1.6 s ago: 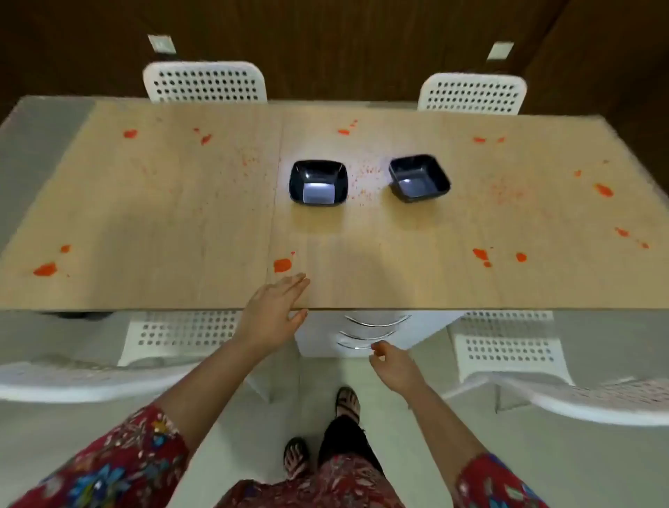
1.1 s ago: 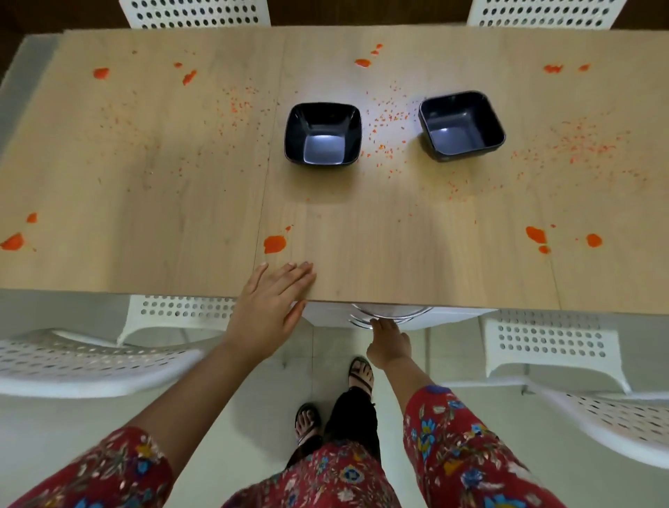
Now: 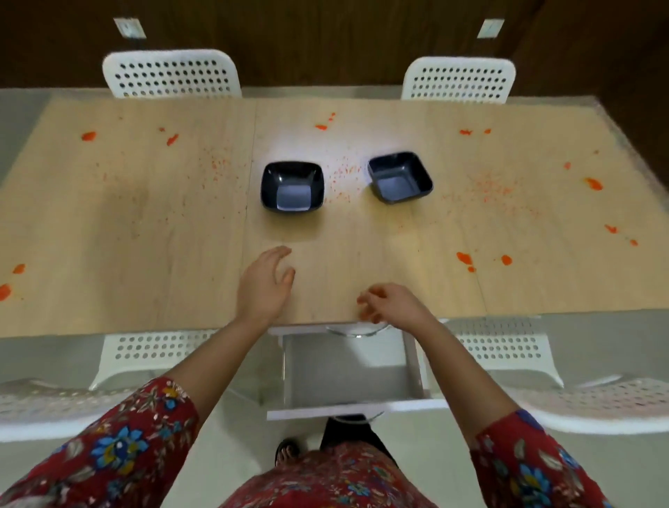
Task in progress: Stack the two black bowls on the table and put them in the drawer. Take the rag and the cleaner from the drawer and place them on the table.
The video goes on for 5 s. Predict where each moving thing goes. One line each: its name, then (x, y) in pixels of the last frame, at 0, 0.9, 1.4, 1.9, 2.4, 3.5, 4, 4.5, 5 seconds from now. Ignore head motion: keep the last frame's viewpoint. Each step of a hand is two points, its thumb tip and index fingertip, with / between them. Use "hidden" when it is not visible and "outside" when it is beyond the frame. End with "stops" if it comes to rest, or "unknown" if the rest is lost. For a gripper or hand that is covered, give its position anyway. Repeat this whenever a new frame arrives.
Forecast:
black rounded bowl: (293, 186) (313, 189) (327, 220) (372, 378) (346, 370) (343, 361) hidden hidden hidden
black square bowl: (399, 177) (369, 171) (335, 217) (380, 376) (348, 367) (344, 357) hidden hidden hidden
white lower drawer: (353, 379) (353, 379) (353, 379) (353, 379) (353, 379) (359, 366) (360, 341) (349, 344) hidden
white top drawer: (355, 330) (355, 330) (355, 330) (355, 330) (355, 330) (355, 330) (355, 330) (366, 330) (358, 359)
left hand: (290, 267)/(287, 247) (292, 202)/(285, 187) (295, 224)/(294, 210) (303, 338)/(296, 303) (298, 341)/(294, 311) stops
right hand: (362, 293)/(360, 307) (391, 197)/(386, 196) (361, 243)/(357, 250) (408, 404)/(413, 411) (375, 386)/(372, 394) (353, 406)/(352, 397) (348, 359)/(347, 339) (354, 350)/(349, 331) (354, 400)/(351, 403)

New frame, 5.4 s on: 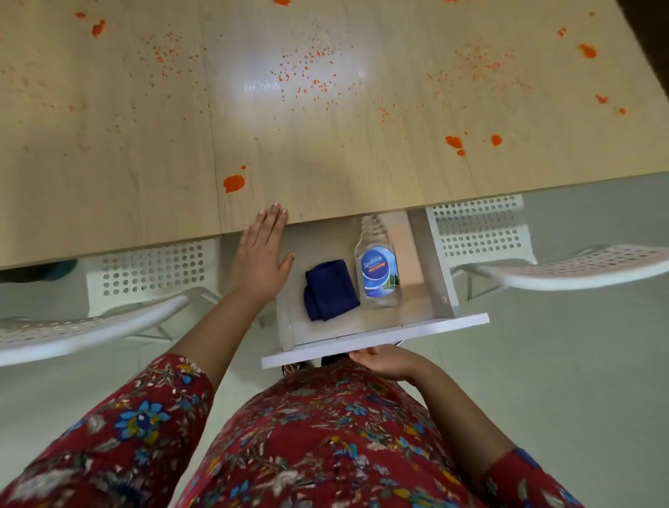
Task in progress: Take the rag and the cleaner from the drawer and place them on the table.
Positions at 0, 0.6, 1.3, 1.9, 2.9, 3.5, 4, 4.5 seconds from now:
white top drawer: (364, 285) (360, 287) (360, 287) (360, 287) (360, 287) (353, 275) (359, 240) (327, 247)
dark blue rag: (330, 290) (323, 299) (296, 252) (268, 201) (320, 166) stops
clear spray bottle with blue nozzle: (376, 259) (376, 259) (374, 256) (401, 225) (426, 104) (421, 109) stops
left hand: (290, 253)/(279, 210) (278, 271)/(280, 250) (291, 233)/(285, 224) (258, 196)/(254, 182) (303, 222)/(297, 186) (311, 232)/(297, 199) (313, 226)/(300, 197) (307, 199)/(290, 177)
right hand: (347, 350)/(355, 346) (330, 287)/(328, 271) (357, 274)/(384, 247) (389, 261)/(387, 227) (382, 154)/(435, 126) (394, 348)/(379, 347) (374, 262)/(363, 254) (377, 227)/(378, 228)

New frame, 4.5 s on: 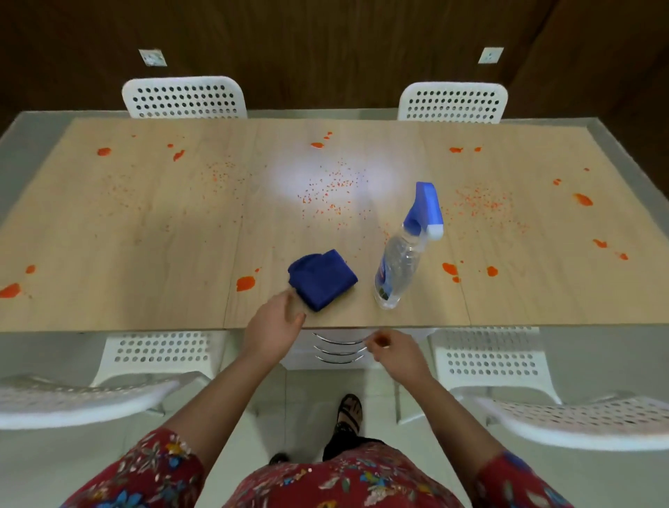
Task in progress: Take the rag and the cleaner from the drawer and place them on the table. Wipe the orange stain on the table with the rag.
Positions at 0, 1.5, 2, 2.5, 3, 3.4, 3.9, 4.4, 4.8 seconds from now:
dark blue rag: (322, 279) outside (188, 272) (429, 220) (557, 216) (642, 215) (622, 209) (542, 201) (511, 186)
clear spray bottle with blue nozzle: (405, 249) outside outside hidden hidden hidden hidden hidden hidden
left hand: (302, 308)/(292, 286) outside (170, 259)/(167, 246) (415, 206)/(409, 190) (553, 185)/(554, 188) (545, 192)/(545, 189) (518, 193)/(519, 182) (487, 188)/(484, 174) (469, 179)/(465, 164)
right hand: (366, 342)/(368, 342) (37, 263)/(50, 240) (216, 251)/(214, 262) (444, 203)/(433, 204) (569, 199)/(552, 206) (645, 211)/(652, 204) (620, 211)/(629, 207) (537, 202)/(544, 193) (509, 189)/(513, 177)

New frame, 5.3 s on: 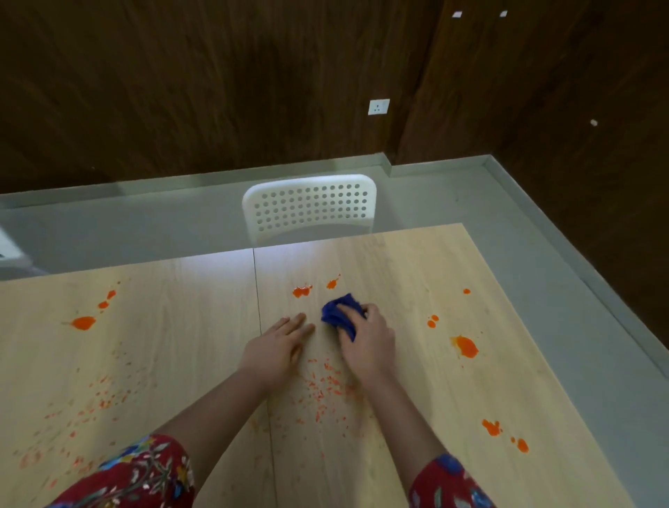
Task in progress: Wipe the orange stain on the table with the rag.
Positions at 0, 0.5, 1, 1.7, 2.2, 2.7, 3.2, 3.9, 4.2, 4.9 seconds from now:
dark blue rag: (343, 314) (345, 319) (309, 336) (347, 360) (405, 344) (445, 422) (348, 420) (321, 383) (376, 341) (395, 378)
left hand: (306, 339)/(314, 314) (246, 394)/(245, 344) (258, 399)/(246, 346) (244, 419)/(240, 369) (244, 420)/(241, 369) (244, 421)/(239, 369) (240, 430)/(241, 369) (239, 430)/(240, 369) (240, 430)/(241, 369) (214, 430)/(207, 368)
right hand: (342, 326)/(344, 302) (339, 334)/(344, 311) (307, 350)/(309, 324) (337, 376)/(350, 351) (399, 354)/(411, 338) (442, 429)/(458, 410) (330, 432)/(357, 409) (313, 393)/(329, 369) (369, 353)/(383, 333) (386, 389)/(401, 365)

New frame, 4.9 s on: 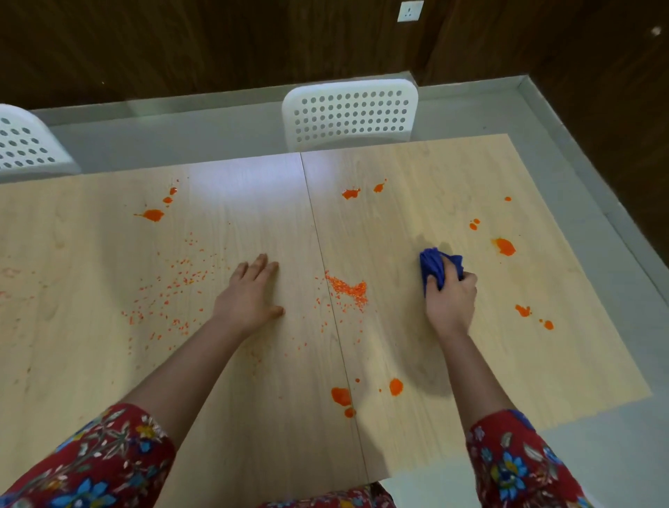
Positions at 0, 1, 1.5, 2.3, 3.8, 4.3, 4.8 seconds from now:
dark blue rag: (440, 268) (396, 326) (389, 342) (317, 300) (250, 267) (230, 208) (206, 211)
left hand: (284, 304)/(272, 255) (284, 307)/(271, 257) (275, 300)/(265, 264) (226, 299)/(215, 261) (135, 301)/(109, 276) (117, 293)/(102, 271) (113, 295)/(107, 274)
right hand: (432, 276)/(445, 258) (389, 326)/(407, 317) (384, 336)/(405, 330) (312, 300)/(325, 279) (247, 277)/(250, 254) (227, 217)/(232, 201) (203, 216)/(204, 202)

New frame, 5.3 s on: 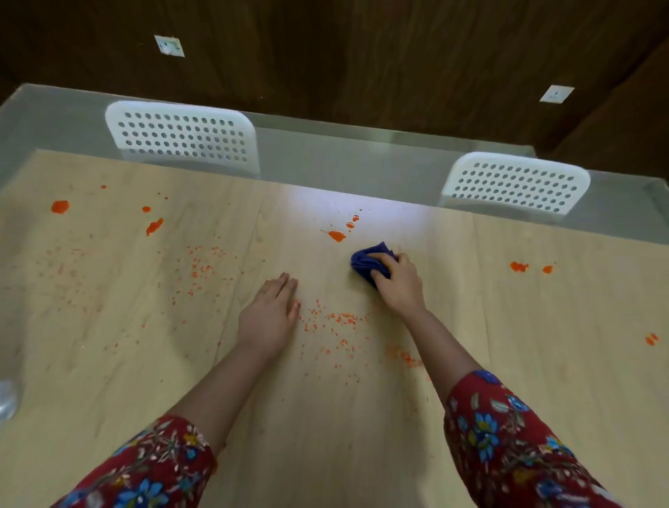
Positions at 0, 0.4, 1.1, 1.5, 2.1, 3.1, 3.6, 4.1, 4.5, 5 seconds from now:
dark blue rag: (372, 263) (421, 290) (507, 374) (410, 346) (358, 319) (463, 452) (416, 456) (340, 432) (375, 452) (416, 466)
left hand: (297, 297)/(292, 273) (312, 352)/(296, 294) (310, 386)/(290, 302) (310, 386)/(291, 303) (309, 384)/(291, 302) (307, 384)/(290, 303) (282, 377)/(275, 312) (275, 379)/(271, 315) (276, 378)/(271, 315) (315, 411)/(324, 349)
right hand: (375, 268)/(372, 253) (420, 292)/(423, 276) (506, 373)/(517, 358) (409, 347)/(421, 326) (359, 327)/(360, 305) (461, 452)/(475, 432) (406, 451)/(430, 438) (332, 426)/(357, 414) (371, 446)/(397, 435) (418, 462)/(434, 449)

